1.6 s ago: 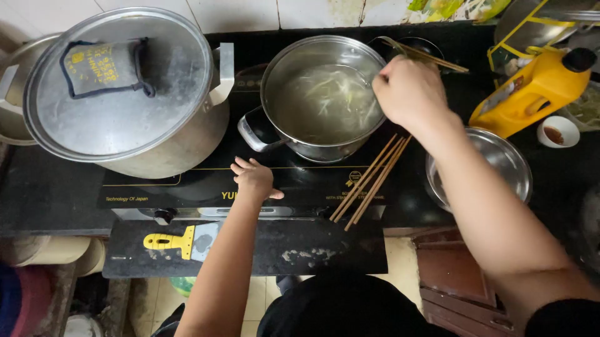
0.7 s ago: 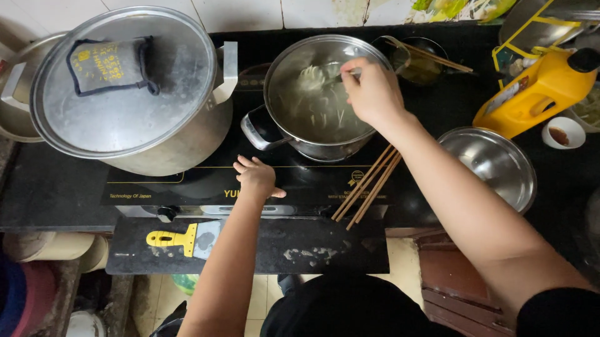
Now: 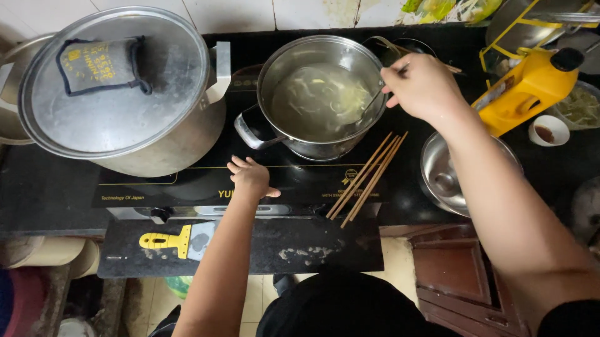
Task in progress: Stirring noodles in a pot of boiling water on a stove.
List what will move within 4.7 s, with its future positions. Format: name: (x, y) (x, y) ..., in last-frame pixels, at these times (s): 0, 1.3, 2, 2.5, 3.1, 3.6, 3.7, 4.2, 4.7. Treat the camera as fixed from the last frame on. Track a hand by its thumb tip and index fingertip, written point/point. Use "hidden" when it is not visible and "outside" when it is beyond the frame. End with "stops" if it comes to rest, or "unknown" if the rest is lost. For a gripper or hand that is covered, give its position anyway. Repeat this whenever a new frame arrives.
metal ladle: (372, 99) (336, 123) (336, 117) (346, 121) (350, 87) (358, 84) (365, 92) (354, 119) (320, 97)
right hand: (389, 75)/(390, 82) (368, 150)/(362, 147) (383, 125)/(376, 113) (387, 122)/(380, 133) (389, 112)/(383, 99) (381, 89)/(380, 83) (396, 84)/(390, 86) (368, 93)/(367, 106) (337, 89)/(343, 87)

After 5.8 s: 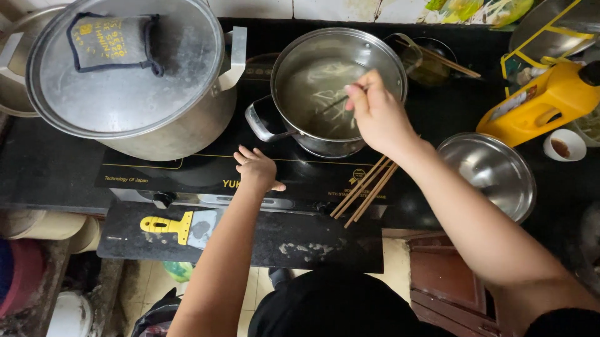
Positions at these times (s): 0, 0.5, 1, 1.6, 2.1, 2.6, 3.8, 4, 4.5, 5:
metal ladle: (335, 104) (355, 80) (397, 101) (328, 106) (350, 89) (387, 105) (379, 110) (373, 114) (331, 102) (373, 88)
right hand: (352, 87)/(354, 94) (372, 70)/(380, 74) (425, 69)/(433, 82) (342, 91)/(350, 91) (355, 91)/(366, 88) (394, 85)/(403, 101) (381, 87)/(395, 88) (381, 89)/(389, 95) (332, 101)/(339, 98) (376, 85)/(380, 86)

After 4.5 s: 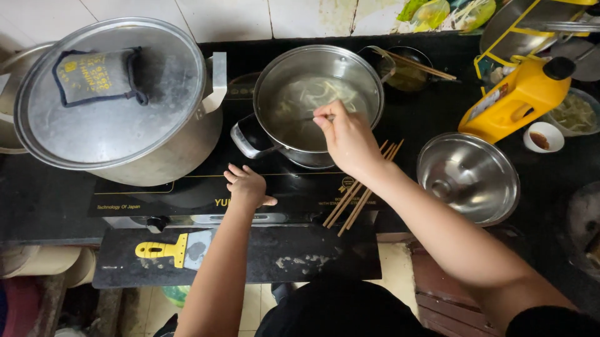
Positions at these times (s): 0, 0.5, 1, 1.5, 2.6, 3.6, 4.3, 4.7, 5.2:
metal ladle: (312, 118) (352, 101) (360, 126) (320, 114) (336, 114) (340, 100) (343, 119) (343, 110) (340, 121)
right hand: (314, 117)/(320, 113) (354, 99)/(359, 99) (374, 95)/(373, 110) (344, 110)/(342, 108) (379, 103)/(373, 106) (410, 104)/(395, 111) (391, 115)/(385, 113) (415, 107)/(401, 109) (371, 139)/(362, 129)

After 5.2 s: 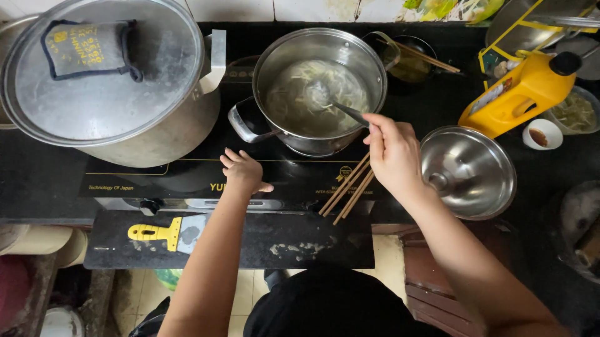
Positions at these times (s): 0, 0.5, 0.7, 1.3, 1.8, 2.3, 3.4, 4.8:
metal ladle: (343, 109) (347, 90) (350, 87) (345, 72) (327, 84) (305, 87) (332, 77) (290, 88)
left hand: (270, 192)/(240, 152) (269, 193)/(240, 152) (270, 193)/(239, 153) (270, 192)/(239, 152) (256, 185)/(218, 149) (247, 188)/(208, 154) (262, 194)/(232, 154) (265, 191)/(234, 154)
right hand: (373, 128)/(364, 117) (378, 128)/(363, 122) (385, 126)/(381, 105) (385, 123)/(378, 112) (385, 115)/(381, 99) (389, 97)/(373, 86) (355, 94)/(349, 87) (308, 52)/(316, 59)

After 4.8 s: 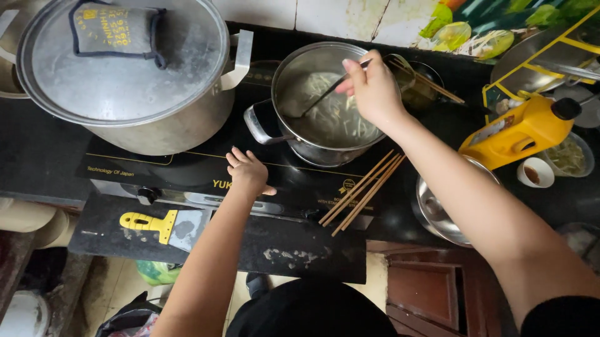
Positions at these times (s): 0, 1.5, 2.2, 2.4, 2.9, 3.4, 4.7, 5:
metal ladle: (325, 94) (340, 115) (359, 90) (370, 103) (336, 105) (370, 103) (359, 122) (338, 101)
right hand: (350, 62)/(354, 70) (359, 78)/(365, 85) (388, 62)/(393, 70) (401, 65)/(412, 74) (359, 85)/(364, 88) (390, 74)/(400, 82) (378, 88)/(382, 96) (358, 80)/(364, 85)

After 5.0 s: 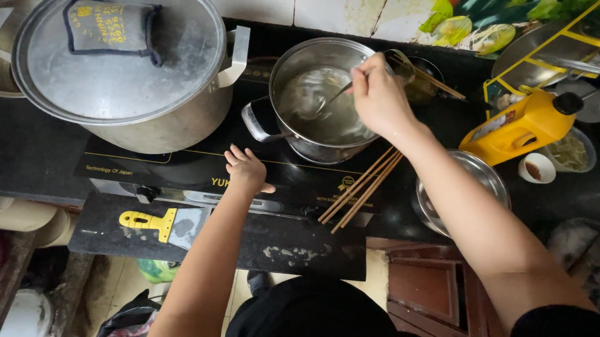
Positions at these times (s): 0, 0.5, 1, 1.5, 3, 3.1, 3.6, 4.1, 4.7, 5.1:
metal ladle: (335, 96) (363, 115) (351, 93) (345, 110) (378, 94) (384, 100) (332, 101) (380, 99) (334, 104) (352, 77)
right hand: (355, 75)/(361, 80) (378, 77)/(383, 87) (371, 66)/(376, 71) (363, 79)/(364, 87) (393, 65)/(393, 72) (400, 67)/(404, 71) (353, 75)/(355, 79) (394, 63)/(397, 65) (355, 70)/(355, 76) (382, 56)/(384, 59)

